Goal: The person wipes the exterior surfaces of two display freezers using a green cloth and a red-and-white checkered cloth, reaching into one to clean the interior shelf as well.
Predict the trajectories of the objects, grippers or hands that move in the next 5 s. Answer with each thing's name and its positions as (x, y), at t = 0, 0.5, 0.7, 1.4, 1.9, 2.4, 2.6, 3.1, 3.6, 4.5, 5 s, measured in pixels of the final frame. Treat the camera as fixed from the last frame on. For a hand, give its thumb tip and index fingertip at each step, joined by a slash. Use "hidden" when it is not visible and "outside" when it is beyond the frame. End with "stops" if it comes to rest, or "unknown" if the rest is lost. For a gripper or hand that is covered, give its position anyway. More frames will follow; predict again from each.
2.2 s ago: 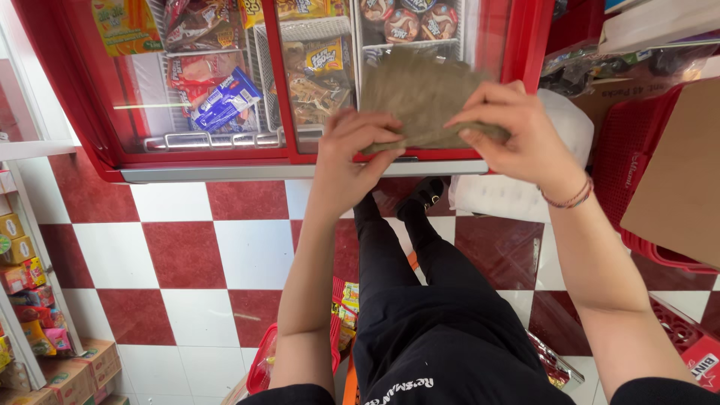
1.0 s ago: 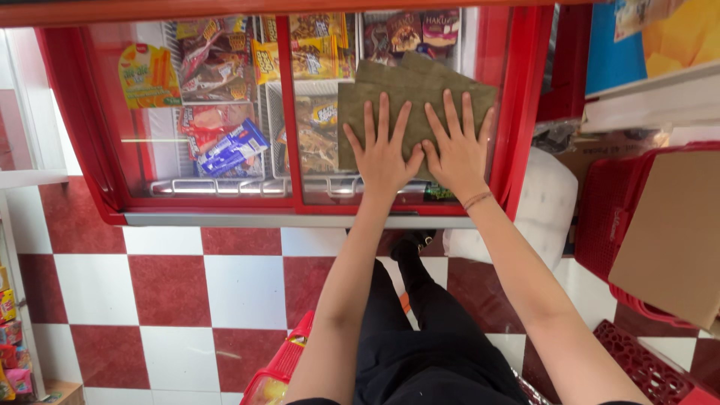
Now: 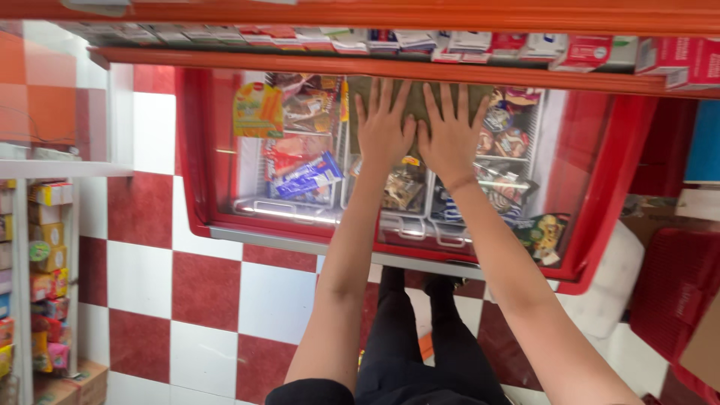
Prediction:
olive green cloth: (416, 113) (416, 207) (473, 199) (517, 237) (540, 238) (588, 187) (612, 131) (553, 267) (478, 259) (374, 224) (359, 98)
left hand: (410, 115)/(408, 74) (412, 241)/(406, 206) (473, 226)/(472, 186) (513, 256)/(523, 226) (560, 264)/(581, 236) (597, 196)/(596, 165) (621, 135)/(626, 101) (559, 296)/(574, 270) (477, 282)/(477, 262) (361, 245)/(358, 215) (361, 96)/(345, 61)
right hand: (421, 121)/(426, 85) (425, 234)/(422, 205) (481, 223)/(489, 187) (528, 262)/(531, 236) (562, 278)/(573, 252) (617, 201)/(640, 169) (639, 135)/(659, 103) (560, 297)/(568, 271) (486, 280)/(483, 260) (367, 240)/(367, 212) (369, 100)/(375, 71)

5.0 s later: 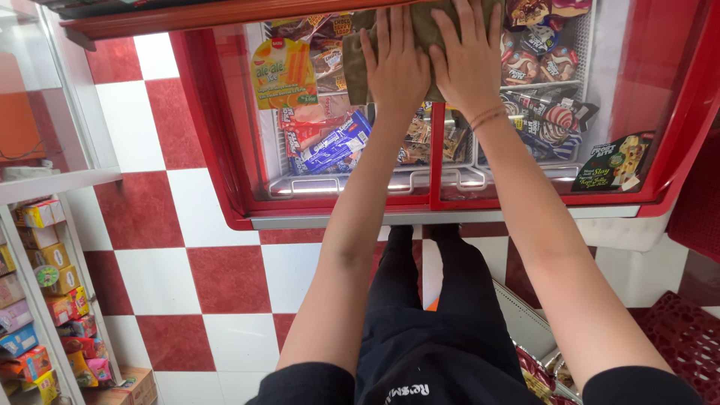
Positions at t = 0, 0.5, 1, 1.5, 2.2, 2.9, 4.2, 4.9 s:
olive green cloth: (419, 51) (400, 124) (353, 104) (287, 61) (281, 121) (207, 68) (394, 186) (391, 209)
left hand: (419, 48)/(397, 6) (402, 150)/(398, 114) (356, 130)/(346, 93) (296, 57)/(274, 20) (287, 137)/(274, 111) (227, 95)/(207, 64) (388, 220)/(384, 196) (375, 234)/(381, 211)
right hand: (433, 50)/(437, 14) (412, 159)/(410, 125) (371, 137)/(367, 101) (302, 71)/(295, 31) (298, 147)/(290, 119) (227, 99)/(234, 63) (406, 227)/(405, 203) (411, 234)/(402, 219)

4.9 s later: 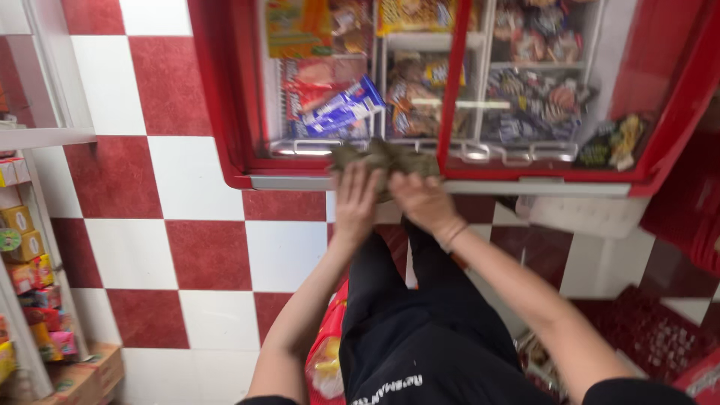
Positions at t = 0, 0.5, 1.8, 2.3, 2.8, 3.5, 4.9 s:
olive green cloth: (385, 166) (570, 167) (624, 221) outside outside stops
left hand: (369, 193)/(375, 167) (579, 206)/(601, 165) (684, 214)/(682, 201) outside outside outside outside
right hand: (404, 195)/(395, 178) (573, 203)/(585, 186) (665, 234)/(638, 208) outside outside outside outside

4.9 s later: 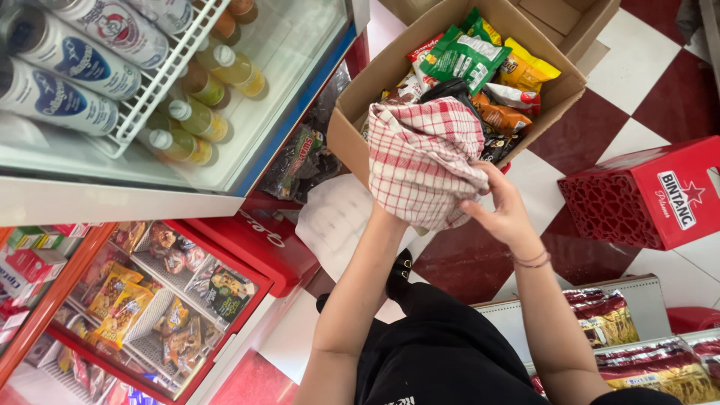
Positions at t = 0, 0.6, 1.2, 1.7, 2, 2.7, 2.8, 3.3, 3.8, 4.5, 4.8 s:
red-and-white checkered cloth: (425, 160) (338, 229) (321, 239) (274, 221) (276, 232) (283, 237) (284, 237) (301, 258) (261, 302) (110, 294) (185, 270)
left hand: (403, 147)/(421, 136) (330, 212)/(308, 201) (287, 258)/(283, 241) (273, 270)/(260, 242) (253, 273)/(230, 256) (228, 287)/(235, 285) (235, 281)/(243, 279) (245, 288)/(242, 285) (235, 334)/(203, 322) (99, 383)/(82, 394) (190, 338)/(184, 334)
right hand: (468, 204)/(468, 170) (351, 269)/(334, 223) (310, 234)/(302, 238) (298, 238)/(290, 228) (292, 238)/(280, 225) (311, 216)/(301, 215) (314, 220)/(297, 222) (320, 216)/(306, 218) (264, 311)/(251, 292) (151, 315)/(121, 323) (234, 290)/(222, 292)

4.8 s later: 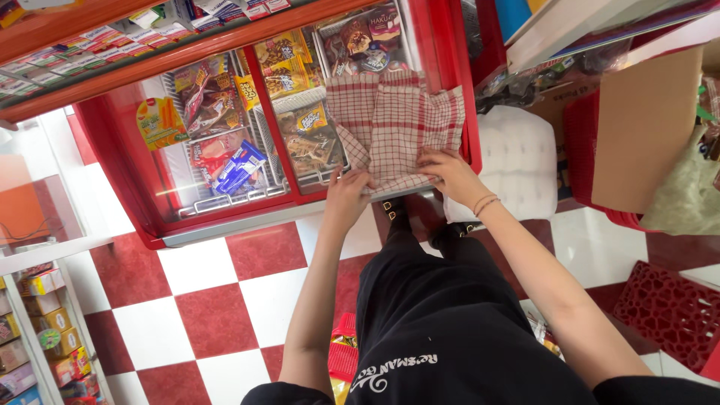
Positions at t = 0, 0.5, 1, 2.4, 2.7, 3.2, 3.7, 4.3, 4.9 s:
red-and-white checkered cloth: (396, 126) (396, 107) (396, 107) (387, 89) (382, 55) (391, 87) (390, 93) (432, 112) (428, 86)
left hand: (365, 193)/(369, 186) (388, 117)/(375, 82) (387, 143)/(394, 99) (392, 92)/(382, 60) (385, 55)/(371, 25) (395, 101)/(380, 71) (396, 109)/(387, 76) (444, 127)/(431, 96) (438, 104)/(440, 77)
right hand: (431, 180)/(417, 173) (430, 109)/(427, 82) (412, 151)/(403, 103) (395, 99)/(394, 66) (395, 61)/(385, 27) (403, 110)/(395, 74) (413, 111)/(397, 88) (448, 123)/(446, 93) (449, 94)/(439, 75)

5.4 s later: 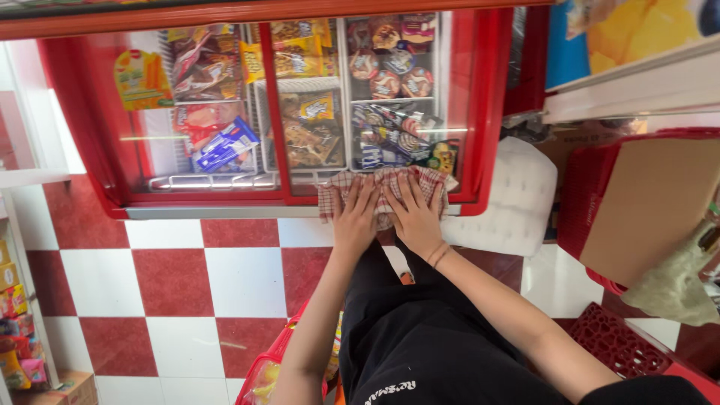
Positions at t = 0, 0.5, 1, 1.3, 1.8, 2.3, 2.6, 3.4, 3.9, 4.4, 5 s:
red-and-white checkered cloth: (385, 194) (357, 67) (334, 145) (332, 64) (329, 156) (404, 193) (369, 194) (233, 122) (231, 90) (194, 81) (181, 126)
left hand: (376, 211)/(378, 186) (355, 74)/(351, 39) (329, 160)/(328, 131) (327, 82)/(316, 44) (318, 174)/(322, 148) (401, 213)/(410, 190) (357, 212)/(365, 192) (240, 132)/(217, 96) (231, 111)/(219, 85) (195, 98)/(182, 69) (171, 140)/(157, 113)
right hand: (391, 214)/(386, 187) (363, 80)/(359, 44) (333, 170)/(333, 133) (333, 83)/(330, 45) (340, 170)/(325, 149) (426, 223)/(420, 201) (386, 216)/(380, 195) (253, 138)/(238, 99) (250, 119)/(233, 82) (216, 103)/(189, 70) (201, 141)/(173, 117)

